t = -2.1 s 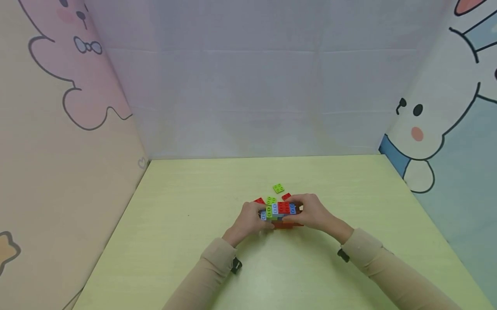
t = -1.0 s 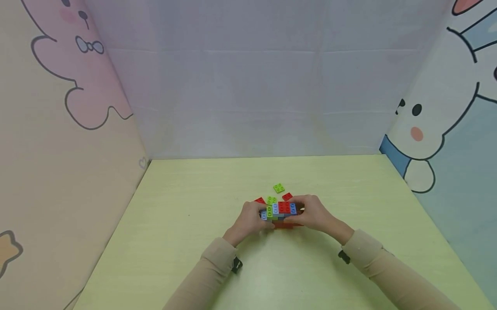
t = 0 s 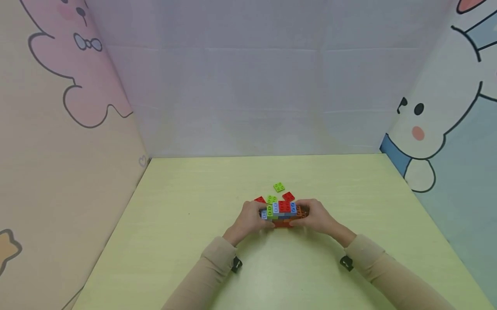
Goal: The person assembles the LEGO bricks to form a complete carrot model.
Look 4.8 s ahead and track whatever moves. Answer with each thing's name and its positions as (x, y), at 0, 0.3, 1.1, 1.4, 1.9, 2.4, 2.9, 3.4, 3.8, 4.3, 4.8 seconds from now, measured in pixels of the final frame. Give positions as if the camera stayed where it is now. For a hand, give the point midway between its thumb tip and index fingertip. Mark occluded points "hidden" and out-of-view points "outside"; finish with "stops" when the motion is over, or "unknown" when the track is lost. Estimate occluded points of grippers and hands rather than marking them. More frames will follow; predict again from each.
red square LEGO plate: (259, 200) (259, 200) (259, 200) (260, 201) (258, 200) (257, 199) (265, 203) (272, 205) stops
left hand: (272, 219) (271, 220) (256, 202) (259, 201) (259, 202) (258, 200) (268, 205) (274, 207) stops

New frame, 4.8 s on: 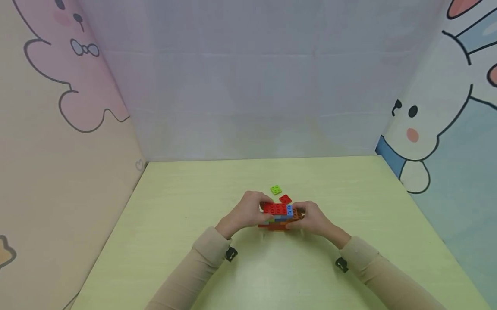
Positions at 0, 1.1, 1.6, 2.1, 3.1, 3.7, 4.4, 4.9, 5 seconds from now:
red square LEGO plate: (285, 199) (285, 199) (285, 199) (285, 199) (285, 200) (296, 197) (293, 209) stops
left hand: (273, 211) (269, 220) stops
right hand: (283, 219) (283, 220) (283, 220) (295, 200) (285, 200) (294, 199) (290, 210) (287, 212) (287, 212)

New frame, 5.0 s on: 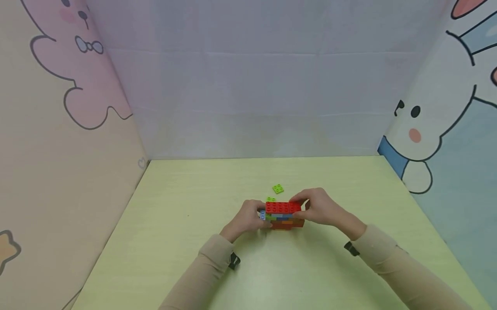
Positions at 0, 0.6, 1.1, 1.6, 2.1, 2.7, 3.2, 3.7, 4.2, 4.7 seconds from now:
left hand: (271, 219) (271, 220) (271, 219) (271, 219) (272, 220) (271, 219) (270, 220) (256, 212) (268, 201) (269, 203)

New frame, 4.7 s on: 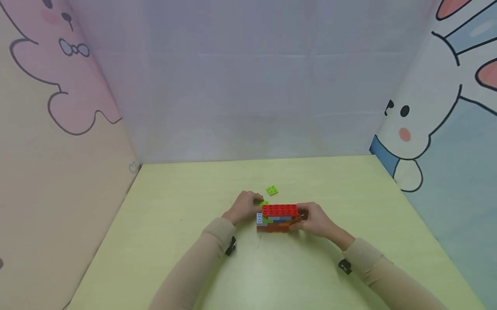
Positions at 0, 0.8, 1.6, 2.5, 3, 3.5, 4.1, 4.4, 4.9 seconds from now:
lime green square LEGO plate: (264, 203) (251, 197) (261, 208) (263, 215) (263, 214) (262, 213) (260, 208) stops
left hand: (262, 205) (253, 198) (262, 209) (264, 215) (265, 215) (265, 214) (267, 216) (264, 219) (264, 219)

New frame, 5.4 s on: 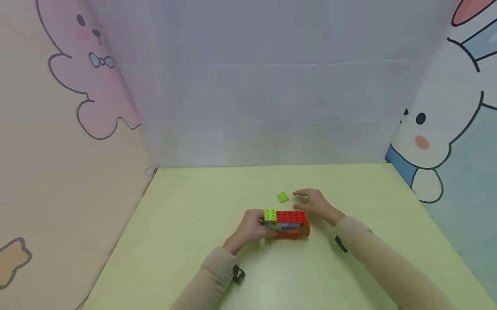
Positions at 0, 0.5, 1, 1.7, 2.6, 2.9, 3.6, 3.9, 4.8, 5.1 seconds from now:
lime green square LEGO plate: (283, 197) (281, 196) (292, 199) (309, 203) (304, 215) stops
right hand: (292, 200) (279, 197) (288, 200) (305, 204) (300, 217) (299, 218) (299, 218) (299, 218) (300, 223) (300, 226)

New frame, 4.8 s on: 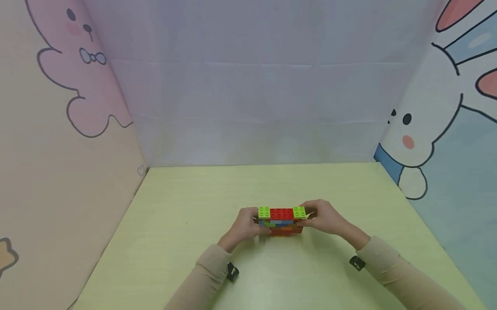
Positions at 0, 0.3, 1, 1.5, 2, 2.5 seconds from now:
multicolored LEGO carrot model: (281, 222) (281, 222) (274, 213) (270, 205) stops
red square LEGO plate: (273, 214) (272, 214) (265, 203) (260, 189) stops
red square LEGO plate: (291, 214) (290, 213) (283, 202) (279, 188) stops
lime green square LEGO plate: (264, 212) (263, 212) (257, 201) (254, 187) stops
lime green square LEGO plate: (299, 212) (298, 211) (291, 200) (283, 184) (282, 188) (281, 189)
left hand: (269, 225) (268, 225) (261, 216) (257, 205) stops
right hand: (294, 219) (295, 223) (286, 214) (282, 204) stops

